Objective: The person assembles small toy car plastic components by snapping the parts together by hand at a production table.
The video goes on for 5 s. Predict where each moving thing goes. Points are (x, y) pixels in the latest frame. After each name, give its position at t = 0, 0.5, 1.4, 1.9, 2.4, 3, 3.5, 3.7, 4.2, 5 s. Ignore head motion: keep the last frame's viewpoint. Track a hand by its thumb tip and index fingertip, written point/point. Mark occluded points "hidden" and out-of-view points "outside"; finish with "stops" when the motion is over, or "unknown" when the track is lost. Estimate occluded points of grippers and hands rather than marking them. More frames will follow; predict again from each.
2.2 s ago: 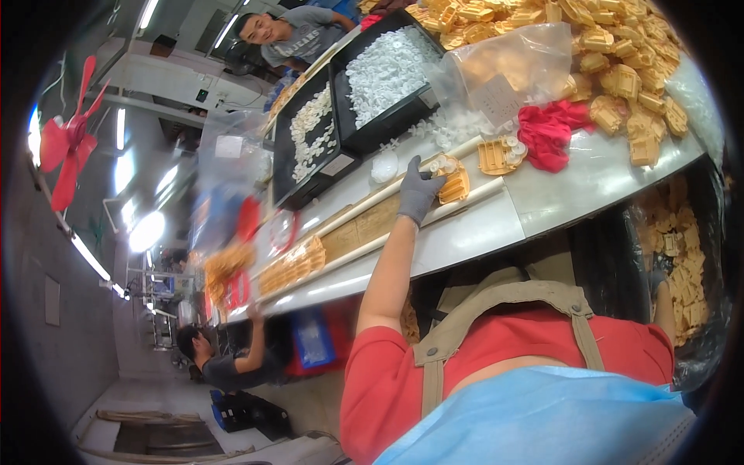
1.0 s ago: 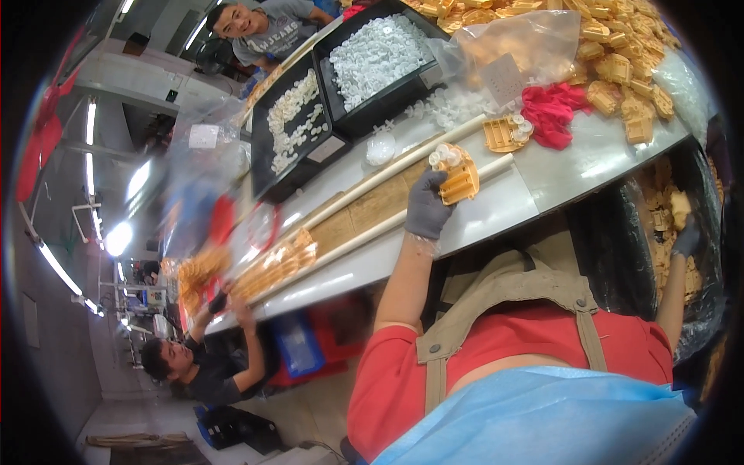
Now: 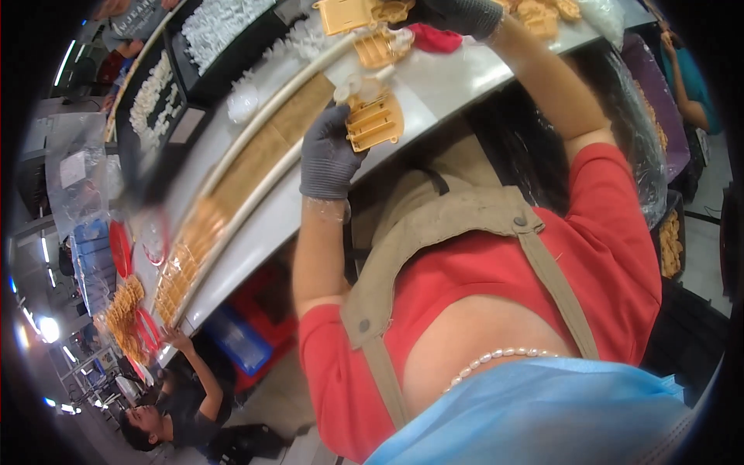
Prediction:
orange toy car shell with white gears: (371, 114) (388, 142) (387, 126) (391, 117) (383, 106) (381, 86) (392, 97) (403, 107) (348, 77) (392, 23)
orange toy car cover: (355, 12) (384, 125) (384, 115) (389, 111) (383, 101) (386, 86) (398, 97) (406, 108) (347, 72) (396, 18)
left hand: (335, 108)/(351, 92) (390, 140)/(383, 111) (359, 100)/(369, 88) (399, 113)/(372, 87) (392, 107)/(361, 78) (392, 97)/(341, 51) (406, 107)/(377, 73) (413, 108)/(389, 74) (339, 82)/(300, 56) (403, 34)/(358, 17)
right hand: outside (387, 84)/(379, 75) (384, 83)/(365, 57) (373, 65)/(376, 73) (394, 45)/(372, 54) (410, 34)/(397, 41) (434, 34)/(404, 58) (443, 52)/(410, 70) (430, 22)/(399, 13) (419, 40)/(425, 7)

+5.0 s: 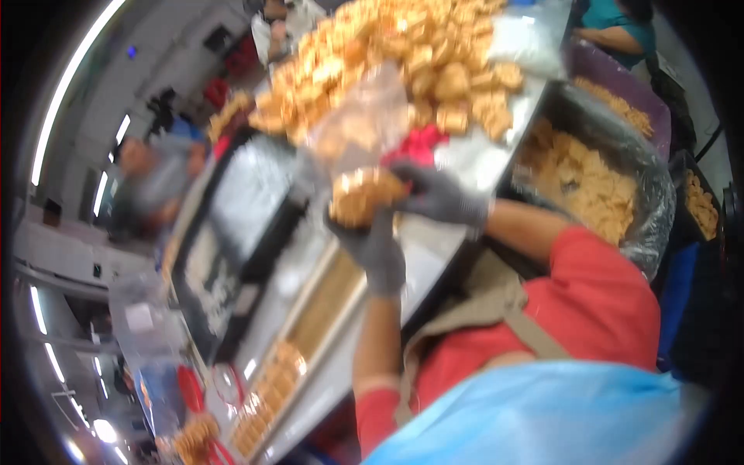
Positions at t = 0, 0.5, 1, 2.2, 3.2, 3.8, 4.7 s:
orange toy car shell with white gears: (366, 218) (366, 218) (376, 207) (357, 232) (381, 263) (359, 269) (366, 282)
orange toy car cover: hidden hidden hidden (571, 160) (394, 189) (363, 253) (374, 270)
left hand: (375, 206)/(339, 200) (339, 274)/(326, 267) (367, 219)/(346, 187) (342, 241)/(352, 228) (351, 268)/(368, 241) (353, 267)/(366, 247) (391, 266)/(359, 255)

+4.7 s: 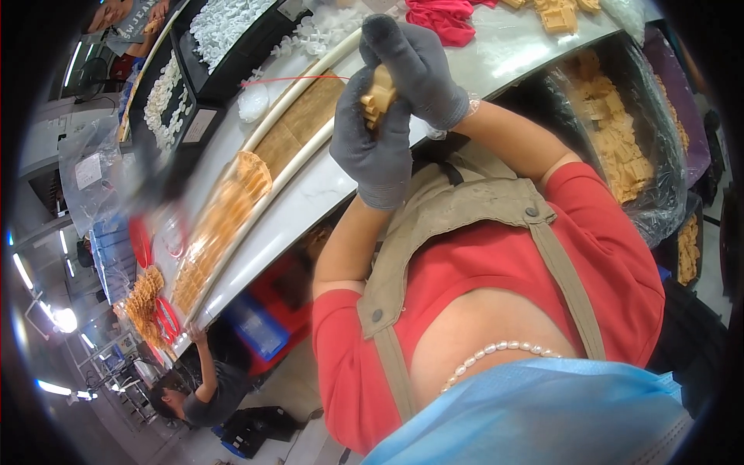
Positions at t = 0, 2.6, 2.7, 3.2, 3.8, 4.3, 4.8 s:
orange toy car shell: hidden hidden hidden (294, 128) (320, 87) (339, 66) (343, 69)
orange toy car shell: hidden (289, 135) (289, 135) (289, 135) (305, 114) (319, 88) (317, 94)
orange toy car shell: hidden (247, 196) (251, 176) (265, 158) stops
left hand: (404, 97)/(366, 71) (285, 149)/(271, 150) (270, 182)/(256, 184) (218, 214)/(202, 225) (186, 257)/(177, 270) (189, 252)/(186, 267) (184, 244)/(175, 259)

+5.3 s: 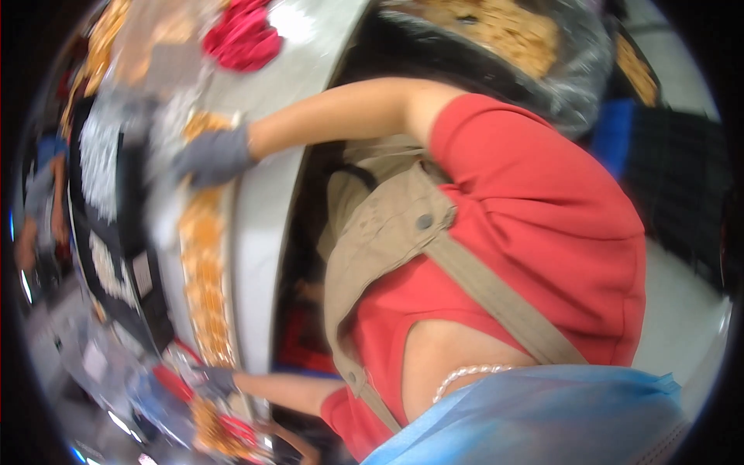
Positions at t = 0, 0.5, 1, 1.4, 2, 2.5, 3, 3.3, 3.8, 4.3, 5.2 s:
orange toy car shell: (209, 128) (219, 123) (224, 117) (226, 115) (211, 105) (222, 95) (208, 82) (235, 110) (224, 121) stops
left hand: (189, 360)/(189, 380) (240, 152)/(196, 145) (261, 130)/(216, 123) (265, 128)/(219, 120) (246, 169)/(217, 166) (252, 165)/(226, 161) (259, 150)/(224, 147) (253, 120)/(218, 115) (252, 121)/(220, 118) (256, 137)/(229, 134) (233, 142)/(221, 132)
right hand: (191, 190)/(180, 184) (198, 97)/(190, 91) (220, 106)/(216, 87) (225, 100)/(218, 96) (196, 94)/(196, 89) (236, 101)/(211, 85) (198, 79)/(184, 75) (208, 115)/(200, 113) (191, 67)/(204, 66) (236, 72)/(233, 75) (235, 67)/(221, 67)

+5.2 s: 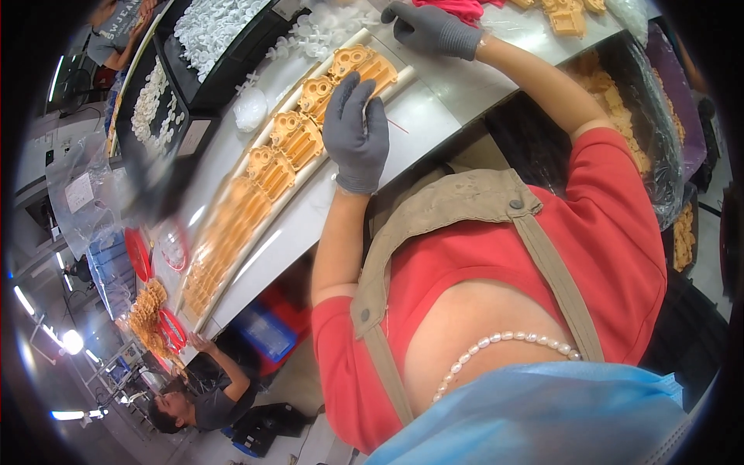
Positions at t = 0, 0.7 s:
right hand: (405, 28)/(392, 17) (400, 43)/(385, 36)

